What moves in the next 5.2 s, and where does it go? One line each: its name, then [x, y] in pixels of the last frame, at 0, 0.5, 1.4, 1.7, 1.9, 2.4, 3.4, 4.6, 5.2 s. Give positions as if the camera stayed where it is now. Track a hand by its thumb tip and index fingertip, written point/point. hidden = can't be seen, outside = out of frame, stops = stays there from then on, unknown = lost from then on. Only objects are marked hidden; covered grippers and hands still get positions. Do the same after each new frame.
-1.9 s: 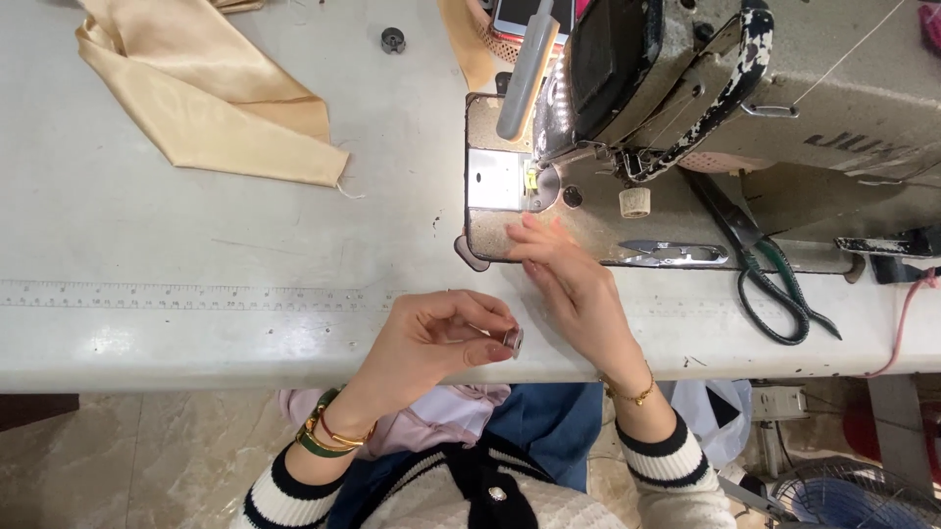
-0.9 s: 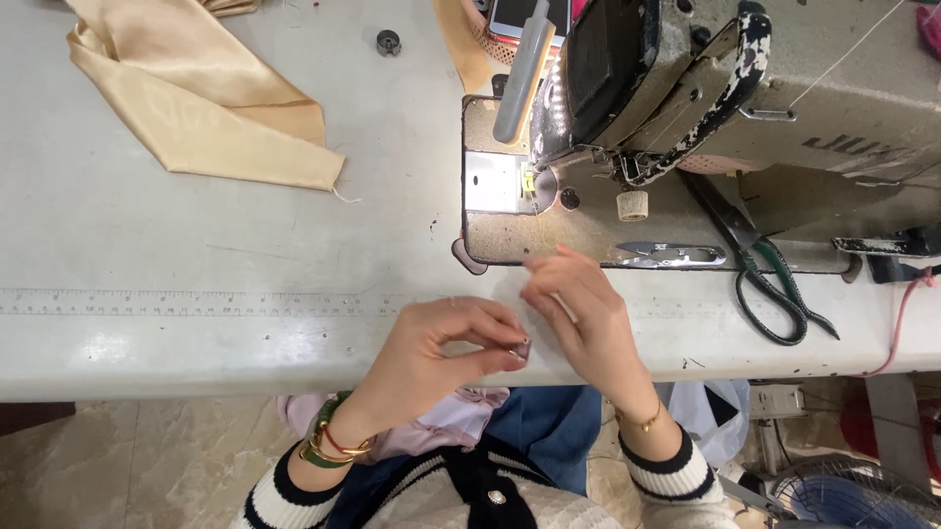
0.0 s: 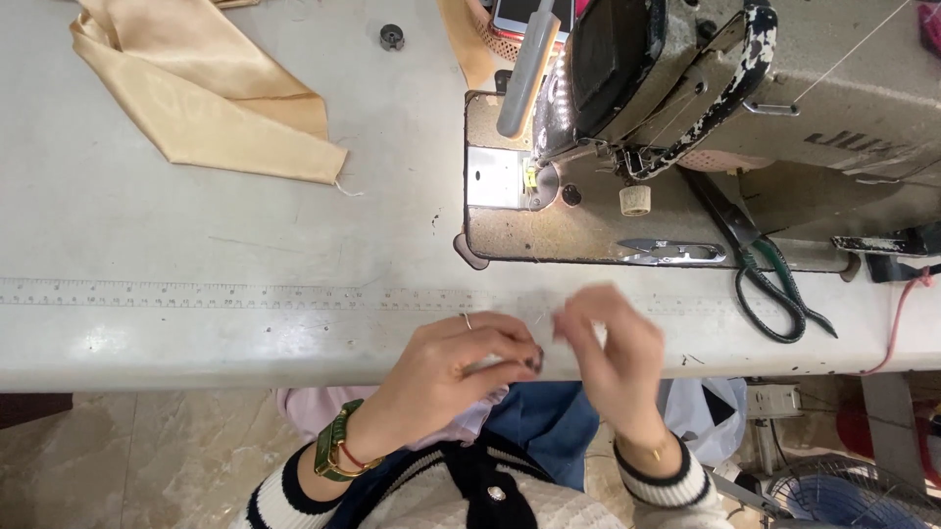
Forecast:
small metal bobbin: [535, 359] [533, 348] [519, 369] [507, 366] [524, 336] [531, 348] [504, 312] [518, 370] [504, 331]
left hand: [524, 365]/[530, 355] [523, 357]/[527, 342] [512, 389]/[506, 365] [503, 380]/[494, 356] [524, 357]/[522, 345] [524, 357]/[525, 342] [505, 337]/[496, 312] [510, 391]/[505, 369] [502, 346]/[499, 333]
right hand: [555, 321]/[553, 330] [551, 297]/[548, 314] [540, 260]/[521, 259] [525, 422]/[510, 415] [553, 386]/[543, 395] [549, 315]/[545, 332] [538, 290]/[514, 284] [534, 274]/[521, 261] [583, 318]/[565, 322]

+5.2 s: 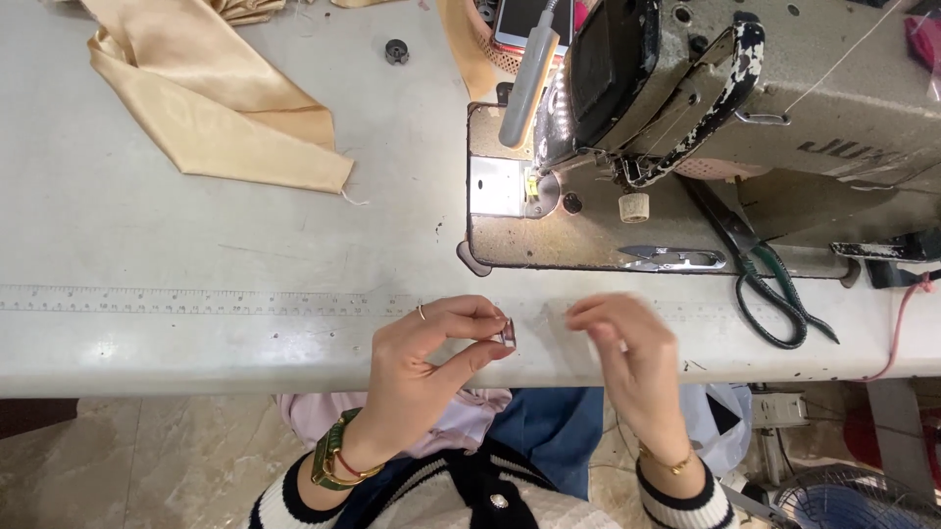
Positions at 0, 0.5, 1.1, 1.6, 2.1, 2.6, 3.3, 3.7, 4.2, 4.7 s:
small metal bobbin: [506, 334] [506, 315] [509, 316] [520, 334] [499, 305] [514, 318] [492, 360] [522, 353] [514, 332] [502, 333]
left hand: [505, 349]/[501, 336] [497, 327]/[498, 311] [506, 335]/[503, 313] [517, 343]/[513, 324] [501, 316]/[498, 299] [511, 324]/[508, 303] [491, 375]/[484, 348] [516, 364]/[519, 348] [508, 340]/[508, 325] [500, 347]/[493, 328]
right hand: [584, 322]/[566, 326] [519, 337]/[508, 333] [527, 338]/[521, 347] [533, 301]/[526, 309] [514, 313]/[503, 318] [518, 296]/[513, 301] [526, 322]/[505, 316] [538, 337]/[541, 351] [528, 297]/[522, 313] [529, 280]/[509, 276]

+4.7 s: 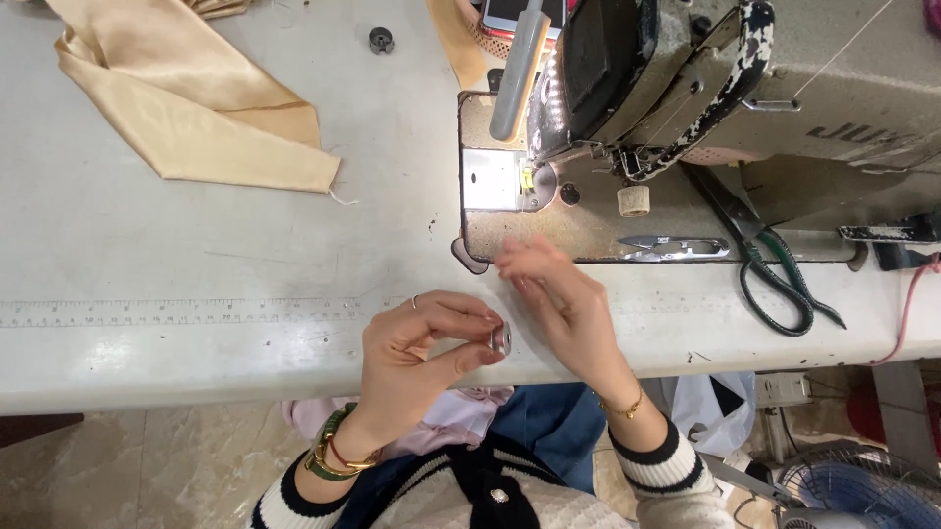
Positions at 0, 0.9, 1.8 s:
right hand: [527, 279]/[506, 276] [530, 260]/[513, 260] [529, 310]/[514, 307]

